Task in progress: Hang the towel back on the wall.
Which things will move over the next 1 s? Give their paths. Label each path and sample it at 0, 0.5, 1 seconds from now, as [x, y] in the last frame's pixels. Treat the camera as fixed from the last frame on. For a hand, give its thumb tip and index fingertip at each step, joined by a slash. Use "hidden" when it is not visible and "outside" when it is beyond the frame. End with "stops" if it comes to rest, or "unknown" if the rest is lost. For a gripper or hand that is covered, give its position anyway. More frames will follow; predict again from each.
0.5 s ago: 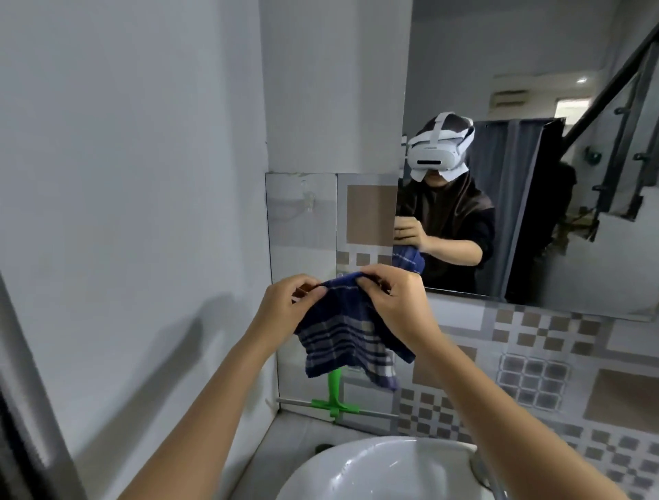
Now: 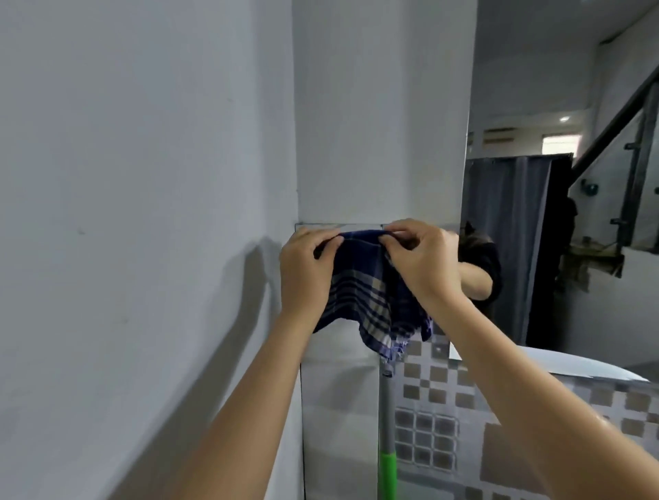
blue plaid towel: [366, 289] [344, 287] [343, 287]
right hand: [385, 231]/[382, 226] [364, 243]/[361, 244] [360, 243]/[360, 239]

